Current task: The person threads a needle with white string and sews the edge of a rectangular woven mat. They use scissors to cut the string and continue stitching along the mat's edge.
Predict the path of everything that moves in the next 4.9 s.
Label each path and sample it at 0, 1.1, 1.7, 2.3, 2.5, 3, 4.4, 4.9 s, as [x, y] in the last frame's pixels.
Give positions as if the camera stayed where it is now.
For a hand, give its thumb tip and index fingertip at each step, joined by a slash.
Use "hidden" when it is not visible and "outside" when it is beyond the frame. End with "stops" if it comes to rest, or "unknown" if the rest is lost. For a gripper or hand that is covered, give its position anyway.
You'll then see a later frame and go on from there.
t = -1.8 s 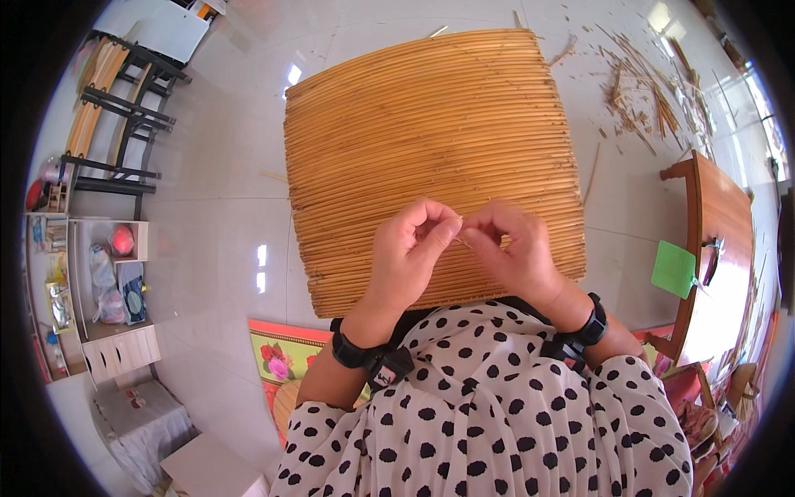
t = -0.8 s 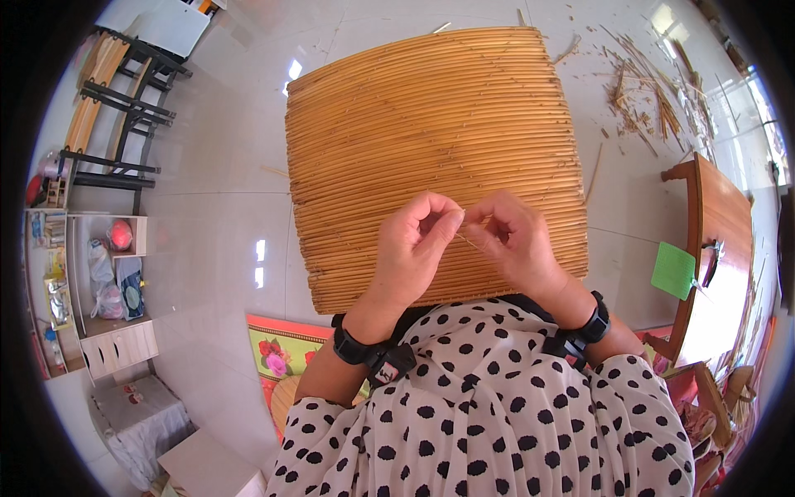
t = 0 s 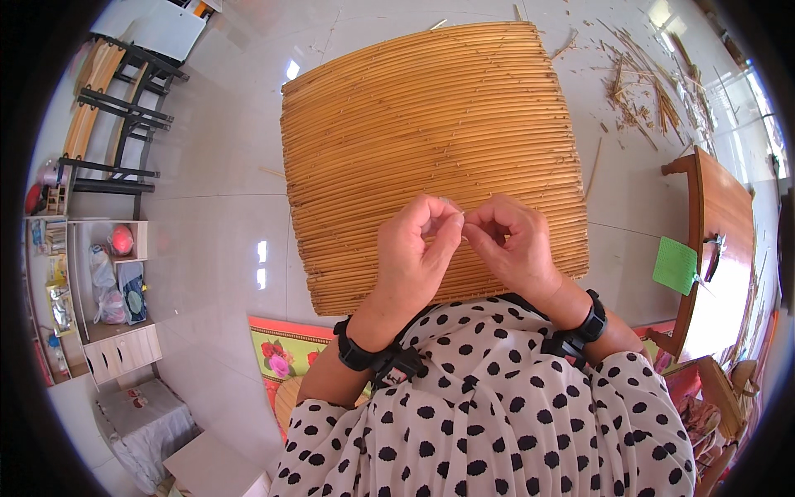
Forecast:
left hand: [458, 217]/[453, 218] [457, 219]/[451, 220] [453, 218]/[449, 216] [463, 223]/[461, 229] [465, 224]/[466, 232] [461, 218]/[459, 224] [458, 221]/[449, 221] [456, 221]/[447, 221]
right hand: [464, 226]/[472, 224] [464, 232]/[473, 227] [463, 234]/[471, 229] [468, 226]/[472, 218] [468, 224]/[472, 220] [476, 212]/[482, 213] [463, 233]/[469, 229] [462, 234]/[466, 230]

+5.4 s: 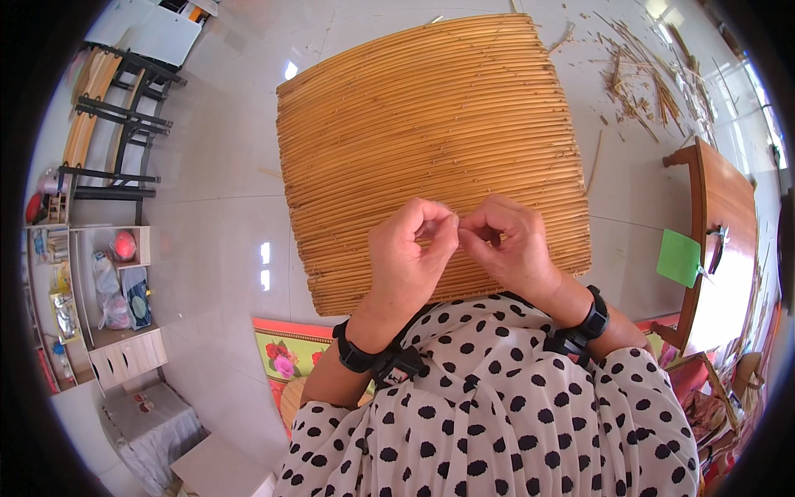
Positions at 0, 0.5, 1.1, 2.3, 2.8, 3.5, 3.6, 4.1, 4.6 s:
right hand: [462, 234]/[465, 229] [460, 235]/[465, 229] [461, 233]/[466, 230] [465, 222]/[464, 216] [455, 230]/[454, 219] [454, 233]/[456, 227] [455, 233]/[458, 227] [464, 218]/[461, 211] [465, 221]/[466, 218]

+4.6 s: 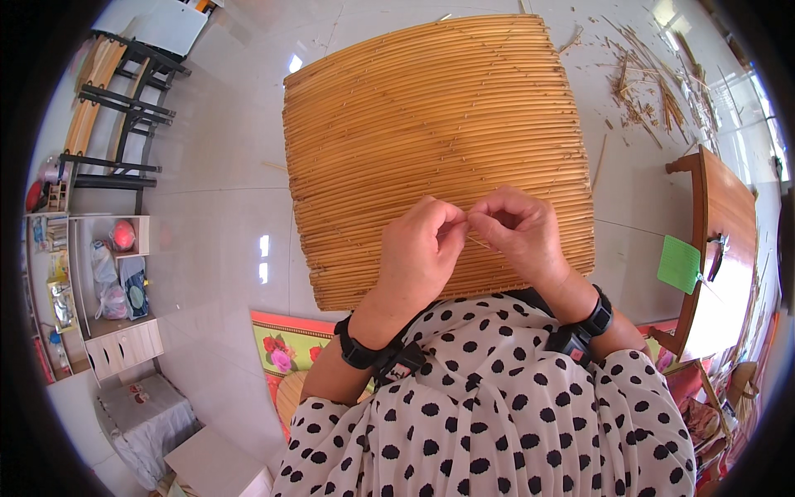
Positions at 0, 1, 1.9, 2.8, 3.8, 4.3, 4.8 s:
white string: [479, 244] [472, 240] [478, 243] [476, 240] [473, 252] [484, 256] [488, 258]
metal sewing needle: [466, 216] [471, 216] [471, 222] [470, 223] [456, 219] [445, 228] [456, 228]
left hand: [459, 224]/[455, 220] [468, 221]/[466, 217] [469, 224]/[468, 224] [470, 224]/[468, 225] [459, 212]/[455, 216] [473, 227]/[470, 215] [476, 232]/[470, 229]
right hand: [472, 219]/[472, 216] [478, 206]/[474, 213] [473, 213]/[470, 209] [475, 211]/[468, 206] [478, 205]/[475, 215] [487, 202]/[484, 208] [487, 201]/[484, 207]

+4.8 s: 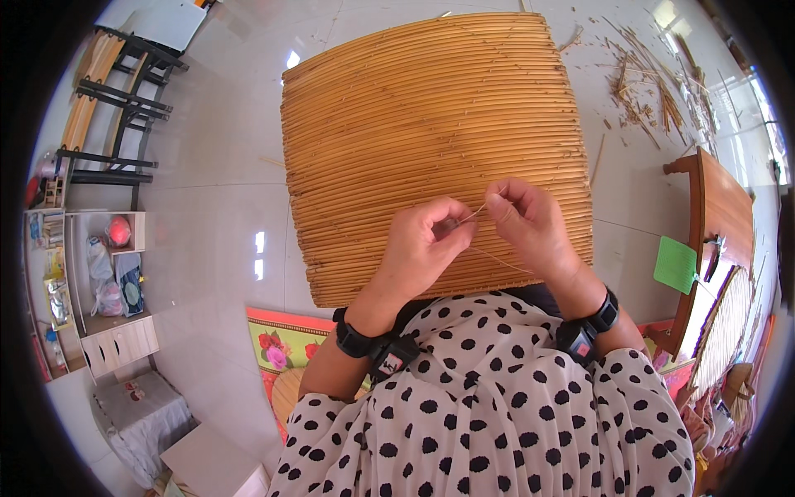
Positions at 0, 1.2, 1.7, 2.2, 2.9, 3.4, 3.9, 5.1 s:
white string: [487, 255] [509, 260] [519, 260] [531, 255] [528, 251] [529, 254] [566, 251] [566, 250]
metal sewing needle: [455, 225] [488, 235] [506, 226] [510, 230] [513, 215] [526, 222] [571, 218] [558, 213]
left hand: [475, 228]/[468, 225] [490, 242]/[484, 244] [507, 235]/[503, 232] [507, 232]/[503, 234] [508, 227]/[505, 228] [525, 224]/[521, 222] [549, 251]/[569, 219] [553, 213]/[554, 214]
right hand: [486, 198]/[483, 204] [515, 208]/[514, 206] [517, 227]/[515, 217] [565, 215]/[565, 212] [532, 210]/[523, 192] [542, 229]/[539, 226] [581, 209]/[574, 219] [614, 197]/[610, 200]

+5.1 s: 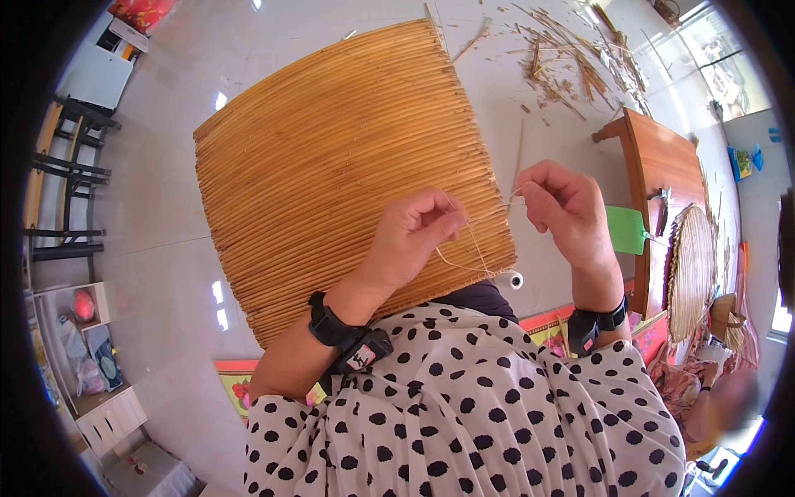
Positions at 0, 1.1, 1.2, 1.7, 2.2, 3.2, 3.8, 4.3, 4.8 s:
white string: [479, 252] [485, 255] [483, 254] [485, 257] [481, 276] [477, 326] [465, 298] [410, 446] [355, 361]
metal sewing needle: [466, 216] [467, 236] [466, 235] [472, 234] hidden hidden hidden hidden [224, 246]
left hand: [460, 219]/[462, 219] [468, 229]/[456, 234] [464, 228]/[453, 233] [468, 234]/[462, 234] [453, 211]/[459, 215] [284, 163]/[306, 167] [263, 160]/[283, 162] [303, 327]/[331, 197] [260, 293]/[280, 271]
right hand: [519, 188]/[515, 191] [524, 238]/[522, 239] [545, 227]/[544, 227] [499, 236]/[492, 221] [565, 238]/[554, 242] [769, 258]/[758, 243] unknown

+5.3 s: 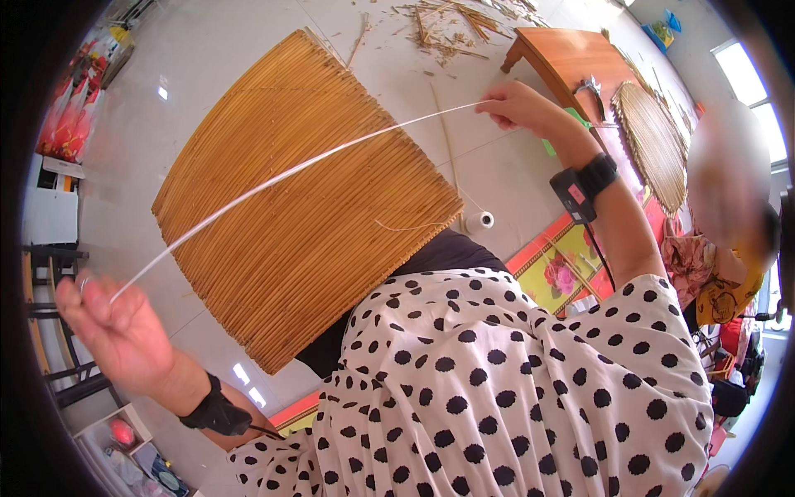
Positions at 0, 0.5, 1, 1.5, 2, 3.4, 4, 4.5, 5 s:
white string: [298, 168] [304, 212] [310, 250] [295, 220] [293, 187] [260, 257] [259, 248] [262, 245] [282, 246]
metal sewing needle: [84, 288] [161, 244] [225, 217] hidden hidden hidden hidden hidden hidden
green-handled scissors: hidden hidden hidden [311, 377] [311, 377] [290, 257] [361, 146] [375, 126] [276, 79]
left hand: [76, 317]/[72, 294] [72, 369]/[71, 360] [172, 245]/[164, 229] [313, 442]/[299, 446] [355, 381]/[340, 382] [309, 315]/[283, 271] [360, 228]/[357, 194] [380, 225]/[378, 187] [388, 291]/[427, 240]
right hand: [476, 108]/[481, 117] [536, 108]/[538, 123] [457, 125]/[460, 134] [442, 113]/[429, 116] [425, 112]/[405, 112] [427, 107]/[431, 109] [411, 116]/[405, 116] [438, 98]/[401, 80] [469, 76]/[389, 134]

